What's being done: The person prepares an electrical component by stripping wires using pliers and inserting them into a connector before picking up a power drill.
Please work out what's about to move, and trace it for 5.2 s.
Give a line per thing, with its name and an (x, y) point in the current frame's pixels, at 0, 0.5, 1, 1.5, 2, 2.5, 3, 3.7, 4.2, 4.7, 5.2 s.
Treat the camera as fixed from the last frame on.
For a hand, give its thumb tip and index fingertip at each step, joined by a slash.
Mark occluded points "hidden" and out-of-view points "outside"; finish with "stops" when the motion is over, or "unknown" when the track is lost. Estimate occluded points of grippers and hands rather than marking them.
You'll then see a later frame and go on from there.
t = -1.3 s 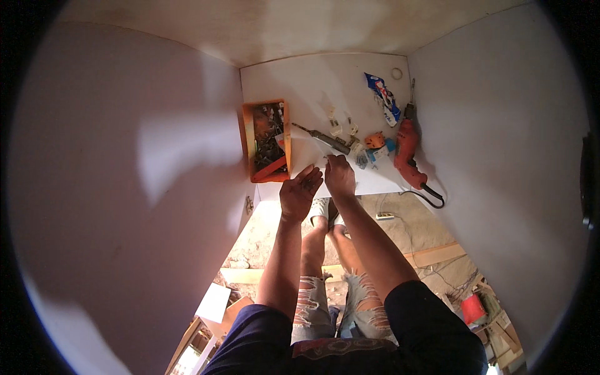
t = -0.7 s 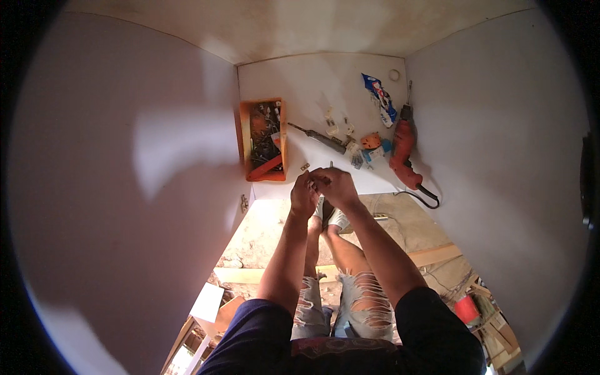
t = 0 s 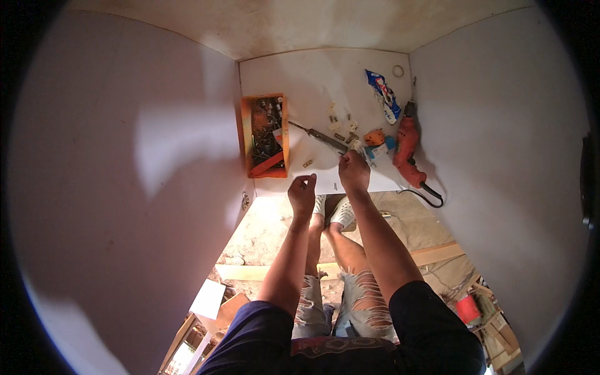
red power drill: (407, 146) (407, 146) (407, 146) (407, 143) (384, 165) (412, 281) (388, 282) (424, 321) (429, 374) hidden hidden
small brass catch piece: (307, 163) (306, 165) (322, 169) (319, 189) hidden hidden hidden (323, 226) (343, 291) outside hidden
left hand: (314, 176)/(309, 178) (310, 163)/(305, 161) (316, 164)/(323, 167) (314, 189)/(318, 192) (312, 183)/(316, 179) (324, 172)/(326, 172) (319, 159)/(319, 166) (323, 210)/(327, 212) (416, 306)/(444, 307) unknown
right hand: (342, 157)/(347, 158) (346, 153)/(349, 152) (326, 181)/(331, 178) (404, 160)/(410, 141) (392, 205)/(401, 169) (399, 322)/(427, 291) (380, 319)/(402, 290) (398, 367)/(429, 329) outside/(443, 372) unknown

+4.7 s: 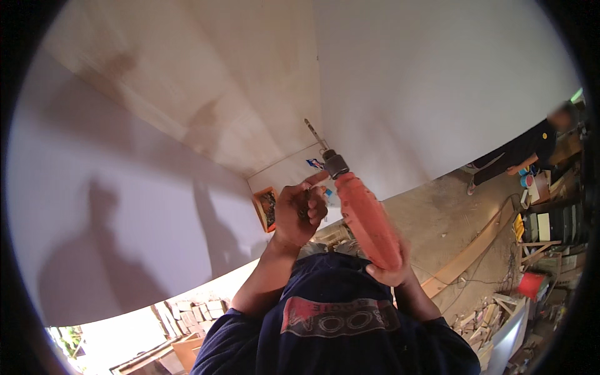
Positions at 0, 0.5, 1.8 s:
red power drill: (366, 217) (398, 229) (413, 216)
small brass catch piece: (291, 204) (284, 184) hidden
few small screws: hidden (282, 204) (294, 217)
left hand: (300, 182)/(324, 176) (281, 186)/(297, 156) (283, 197)/(302, 170)
right hand: (371, 271)/(381, 214) (393, 288)/(401, 244) (418, 280)/(414, 249)

